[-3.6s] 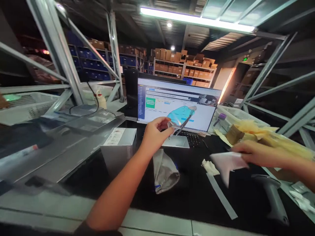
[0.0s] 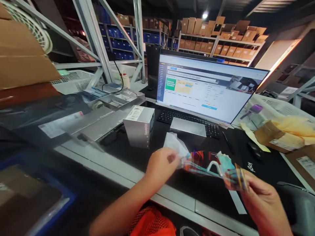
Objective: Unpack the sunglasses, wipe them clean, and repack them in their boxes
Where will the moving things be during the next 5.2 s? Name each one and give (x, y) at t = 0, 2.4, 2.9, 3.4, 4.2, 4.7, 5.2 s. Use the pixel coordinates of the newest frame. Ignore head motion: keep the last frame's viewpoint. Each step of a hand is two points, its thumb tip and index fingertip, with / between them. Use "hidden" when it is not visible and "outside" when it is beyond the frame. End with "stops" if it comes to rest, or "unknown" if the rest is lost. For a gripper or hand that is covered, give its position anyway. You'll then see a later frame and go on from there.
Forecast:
mirrored sport sunglasses: hidden hidden hidden (195, 158) (191, 162) (190, 165) (200, 164)
translucent white protective sleeve: (177, 147) (174, 147) (174, 147) (174, 147) (185, 145) stops

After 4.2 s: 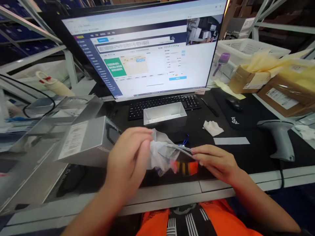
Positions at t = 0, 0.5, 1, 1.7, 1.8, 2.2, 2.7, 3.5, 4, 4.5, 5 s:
mirrored sport sunglasses: (180, 159) (180, 165) (189, 156) (188, 151) (193, 152) (183, 156) (175, 171) (189, 157) (183, 163) (181, 170) hidden
translucent white protective sleeve: (160, 153) (161, 153) (161, 153) (158, 142) (160, 144) (152, 148) (159, 162) (167, 151) (164, 142) (163, 157) (204, 138)
right hand: (202, 162)/(192, 160) (201, 170)/(190, 167) (203, 162)/(197, 159) (210, 164)/(205, 163) (215, 162)/(210, 160) (201, 173)/(195, 171) (198, 180)/(185, 175) (203, 168)/(193, 164) (195, 179)/(186, 175) (192, 171)/(184, 170) (212, 151)/(207, 145)

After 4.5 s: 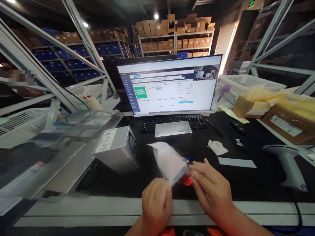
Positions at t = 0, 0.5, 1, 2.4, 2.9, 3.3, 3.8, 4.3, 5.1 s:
translucent white protective sleeve: (170, 162) (206, 150) (225, 172) (183, 181) (183, 183) (187, 183) (193, 173) (192, 176) (195, 180)
grey pouch with blue drawstring: (168, 172) (168, 172) (165, 160) (155, 155) (162, 151) (168, 150) (177, 148) (170, 141) (173, 153)
left hand: (166, 188)/(174, 188) (185, 192)/(186, 186) (166, 178)/(169, 180) (164, 172)/(174, 158) (165, 176)/(175, 163) (171, 176)/(181, 169) (165, 179)/(174, 168) (176, 155)/(177, 158) (173, 176)/(169, 171)
right hand: (195, 179)/(187, 175) (213, 162)/(209, 157) (229, 186)/(228, 185) (194, 183)/(183, 186) (195, 186)/(186, 191) (197, 188)/(187, 189) (210, 186)/(197, 182) (211, 190)/(196, 180) (200, 181)/(194, 180)

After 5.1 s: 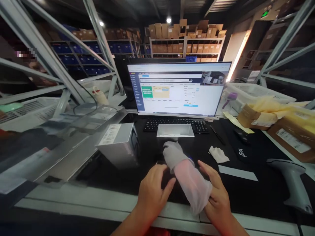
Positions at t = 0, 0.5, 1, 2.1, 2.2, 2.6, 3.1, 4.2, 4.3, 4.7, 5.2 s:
translucent white protective sleeve: (193, 185) (195, 188) (176, 198) (193, 186) (200, 182) (201, 164) hidden hidden hidden hidden hidden
grey pouch with blue drawstring: (174, 155) (169, 165) (155, 180) (172, 169) (177, 166) (177, 154) (175, 157) (167, 176) (166, 176) (177, 168) (182, 170)
black zippered glasses case: hidden hidden hidden hidden hidden hidden (162, 176) (162, 176) (162, 176) (163, 172) (178, 174)
left hand: (172, 178)/(168, 173) (179, 197)/(179, 208) unknown
right hand: (198, 187)/(192, 184) (194, 183)/(187, 181) (179, 186)/(172, 187) (204, 171)/(202, 168) (217, 156)/(211, 150) (224, 138)/(223, 137) (175, 172)/(174, 131) (177, 173)/(171, 171) (176, 175)/(167, 169) (191, 169)/(182, 161) (201, 195)/(192, 174)

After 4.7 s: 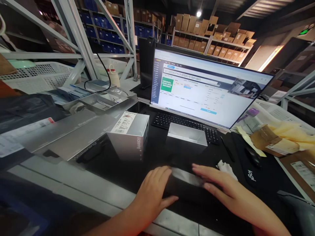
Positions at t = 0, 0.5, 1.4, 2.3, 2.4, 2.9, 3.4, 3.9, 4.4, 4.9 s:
black zippered glasses case: (186, 188) (200, 193) (206, 159) (181, 157) (181, 157) (202, 161) (261, 222) (236, 177) (269, 162) (228, 165)
silver inner box tray: (188, 135) (188, 135) (188, 135) (188, 135) (188, 135) (188, 135) (188, 135) (188, 135) (186, 134) (179, 167)
left hand: (172, 197)/(172, 175) (175, 202)/(183, 165) (182, 186)/(169, 142) (170, 143)/(173, 146) (169, 143)/(173, 146) (173, 146)/(174, 148) (198, 232)/(202, 192) (201, 189)/(197, 163) (174, 142)/(175, 140) (179, 183)/(182, 186)
right hand: (205, 184)/(194, 171) (207, 215)/(200, 187) (200, 178)/(204, 148) (176, 185)/(186, 192) (176, 187)/(188, 196) (213, 178)/(215, 193) (219, 156)/(217, 170) (225, 180)/(220, 150) (265, 154)/(266, 134) (235, 151)/(234, 141)

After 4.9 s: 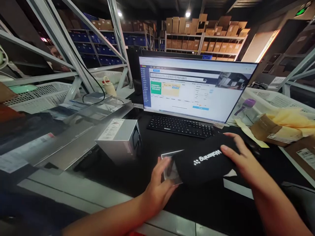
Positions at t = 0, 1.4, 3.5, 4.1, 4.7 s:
black zippered glasses case: (206, 159) (183, 156) (224, 154) (187, 163) (181, 165)
silver inner box tray: (172, 167) (181, 164) (202, 149) (186, 177) (180, 178)
silver outer box with glasses print: (119, 140) (119, 140) (144, 135) (143, 150) (143, 153)
left hand: (171, 182)/(173, 185) (169, 169)/(176, 157) (108, 132)/(119, 132) (116, 146)/(119, 149) (121, 149)/(118, 154)
right hand: (221, 145)/(223, 135) (198, 150)/(198, 164) (209, 168)/(222, 138) (201, 184)/(190, 165) (189, 181)/(180, 162)

